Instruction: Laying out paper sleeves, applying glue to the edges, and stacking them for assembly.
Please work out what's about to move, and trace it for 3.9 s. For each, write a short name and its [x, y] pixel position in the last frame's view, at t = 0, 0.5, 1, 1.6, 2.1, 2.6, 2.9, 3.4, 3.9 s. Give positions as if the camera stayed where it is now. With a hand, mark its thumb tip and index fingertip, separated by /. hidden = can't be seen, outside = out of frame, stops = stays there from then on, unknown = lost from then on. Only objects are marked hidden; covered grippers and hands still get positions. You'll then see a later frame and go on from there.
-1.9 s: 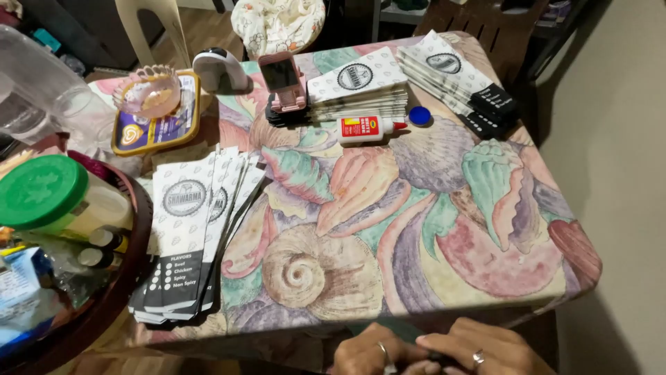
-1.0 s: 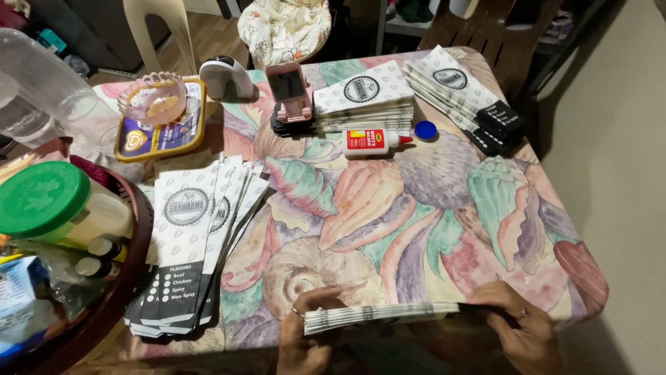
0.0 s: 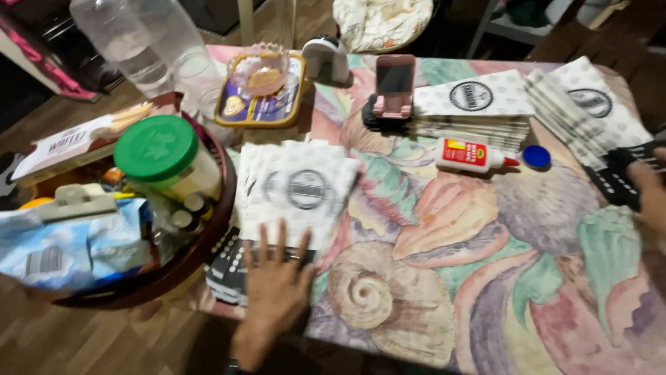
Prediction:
white and black shawarma sleeve: [300, 216] [403, 247] [480, 264] [515, 278] [515, 282] [508, 282] [523, 280] [658, 298] [665, 302]
white and black shawarma sleeve: hidden hidden [424, 254] [421, 257] [421, 257] [421, 257] [421, 257] [507, 272] [522, 282]
white and black shawarma sleeve: hidden hidden [387, 247] [392, 250] [392, 250] [392, 250] [394, 247] [477, 268] [453, 266]
left hand: [317, 265]/[310, 227] [409, 292]/[396, 252] [411, 306]/[404, 277] outside/[505, 366] [503, 374]/[502, 368] [476, 367]/[496, 366] [389, 335]/[429, 299] [503, 358]/[532, 326] [456, 347]/[460, 311]
right hand: [624, 172]/[646, 155] [415, 358]/[405, 328] outside/[509, 347] outside/[521, 372] outside outside/[516, 365] [525, 372]/[519, 351] outside/[657, 363] outside/[538, 363]

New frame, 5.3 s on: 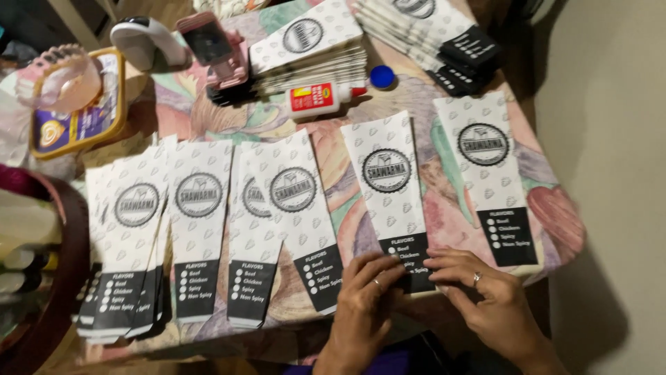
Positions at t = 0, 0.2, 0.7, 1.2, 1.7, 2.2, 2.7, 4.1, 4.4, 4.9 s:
white and black shawarma sleeve: [492, 175] [496, 172] [524, 167] [525, 169] stops
white and black shawarma sleeve: [393, 200] [400, 200] [470, 181] [473, 182] [476, 184] [476, 184] [476, 184] [488, 184] stops
white and black shawarma sleeve: [304, 219] [304, 219] [304, 219] [304, 219] [304, 219] [355, 211] [353, 212] [435, 196] [443, 193] [446, 189]
left hand: [397, 286]/[404, 269] [403, 294]/[416, 259] [490, 273]/[493, 239] [492, 291]/[499, 241] [460, 318]/[463, 253] [371, 286]/[367, 264] [369, 312]/[369, 299] [444, 293]/[449, 255] [452, 289]/[457, 252] [478, 299]/[460, 247]
right hand: [438, 282]/[429, 282] [499, 259]/[490, 250] [546, 247]/[539, 230] [548, 249]/[539, 231] [560, 246]/[563, 230] [420, 306]/[421, 295] [387, 312]/[382, 298] [512, 272]/[514, 255] [510, 272]/[512, 253] [515, 264]/[518, 253]

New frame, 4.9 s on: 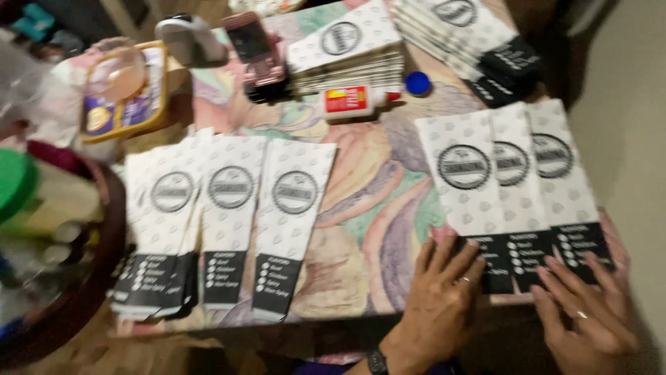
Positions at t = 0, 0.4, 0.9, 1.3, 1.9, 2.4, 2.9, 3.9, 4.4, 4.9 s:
white and black shawarma sleeve: [287, 224] [289, 226] [366, 213] [367, 212] [381, 213] [394, 210] [392, 211] [400, 209] [425, 208] [425, 208]
white and black shawarma sleeve: hidden hidden [326, 189] [327, 192] [344, 215] [329, 222] stops
left hand: [498, 315]/[482, 260] [279, 300]/[305, 247] [383, 278]/[362, 253] [381, 316]/[375, 297] [352, 293]/[366, 263] [326, 303]/[330, 269] [392, 312]/[399, 301] [404, 310]/[421, 280] [424, 308]/[447, 278] [430, 307]/[448, 278]
right hand: [540, 282]/[543, 271] [541, 293]/[550, 273] [408, 314]/[406, 295] [393, 318]/[390, 297] [413, 317]/[406, 290] [404, 317]/[404, 286] [415, 313]/[414, 300] [487, 288]/[481, 275] [486, 298]/[485, 277] [488, 298]/[484, 280]

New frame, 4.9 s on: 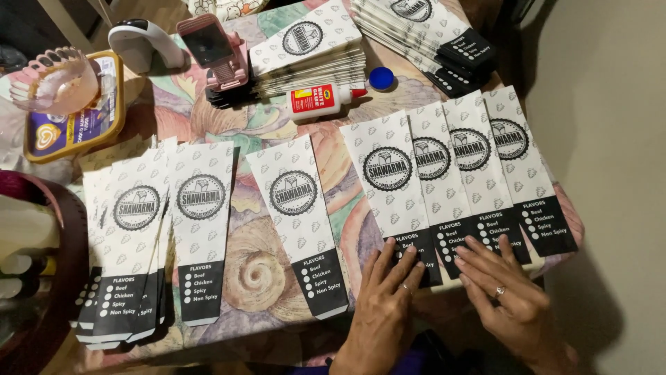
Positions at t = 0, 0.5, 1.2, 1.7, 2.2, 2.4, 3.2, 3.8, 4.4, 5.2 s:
white and black shawarma sleeve: [304, 223] [304, 223] [304, 223] [323, 217] [321, 221] [321, 222] [343, 214] [337, 215] stops
white and black shawarma sleeve: [201, 230] [201, 230] [201, 230] [201, 230] [201, 230] [201, 230] [201, 230] [201, 230] [308, 214] [297, 222]
left hand: [409, 295]/[424, 265] [404, 294]/[422, 264] [358, 291]/[378, 262] [342, 301]/[340, 282] [343, 316]/[339, 305] [340, 303]/[335, 301] [356, 333]/[363, 271] [296, 285]/[285, 257] [311, 265]/[309, 235] [321, 318]/[317, 305]
right hand: [463, 280]/[457, 262] [483, 274]/[485, 257] [496, 271]/[495, 255] [378, 311]/[371, 295] [361, 315]/[355, 303] [357, 305]/[359, 303] [412, 292]/[408, 273] [392, 296]/[386, 278] [375, 299]/[364, 281] [334, 318]/[331, 303]

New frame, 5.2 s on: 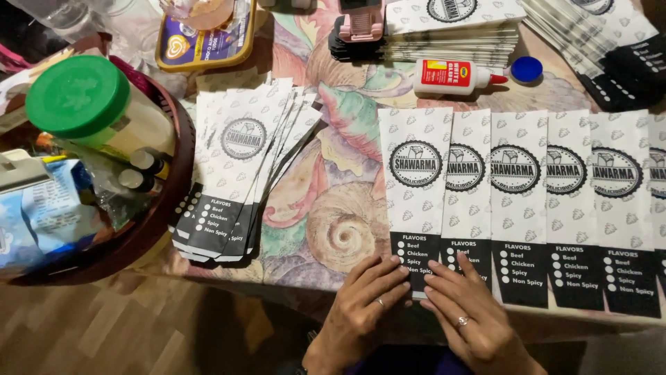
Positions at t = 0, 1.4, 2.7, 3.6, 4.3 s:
white and black shawarma sleeve: [415, 199] [463, 200] stops
white and black shawarma sleeve: [233, 170] [362, 194] [370, 197] [416, 196] [416, 196]
white and black shawarma sleeve: hidden [223, 163] [223, 163] [235, 163] [303, 172]
left hand: [409, 301]/[410, 287] [366, 255]/[356, 221] [366, 294]/[366, 283] [239, 214]/[220, 194] [327, 230]/[312, 219]
right hand: [421, 306]/[425, 290] [428, 295]/[426, 280] [381, 302]/[380, 288] [388, 283]/[379, 279] [391, 283]/[380, 273]

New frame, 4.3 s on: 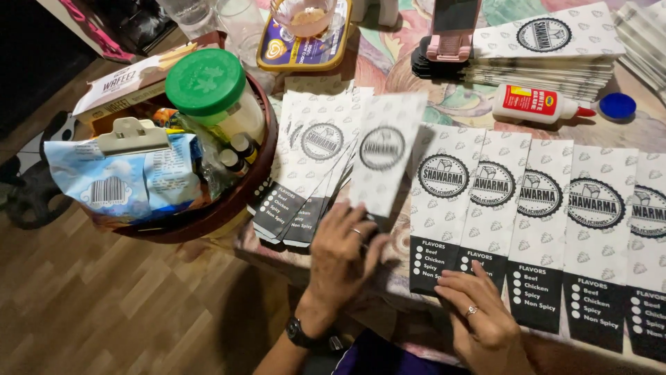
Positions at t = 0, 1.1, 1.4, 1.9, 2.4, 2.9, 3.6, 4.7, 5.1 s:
white and black shawarma sleeve: [375, 179] [395, 198] [394, 201] stops
white and black shawarma sleeve: [308, 169] [308, 169] [308, 169] [308, 169] [314, 173] [344, 180] [333, 179] [342, 189] [341, 192]
left hand: [389, 238]/[375, 225] [381, 289]/[382, 272] [380, 287]/[382, 274] [352, 274]/[366, 258] [312, 214]/[316, 206] [364, 226]/[359, 221] [333, 240]/[316, 201] [321, 270]/[326, 256] [328, 278]/[330, 261]
right hand: [447, 300]/[438, 288] [388, 291]/[393, 280] [392, 292]/[395, 285] [401, 288]/[401, 287] [399, 288]/[398, 286] [404, 289]/[395, 281] [404, 292]/[389, 278] [337, 288]/[330, 257] [338, 285]/[340, 271]

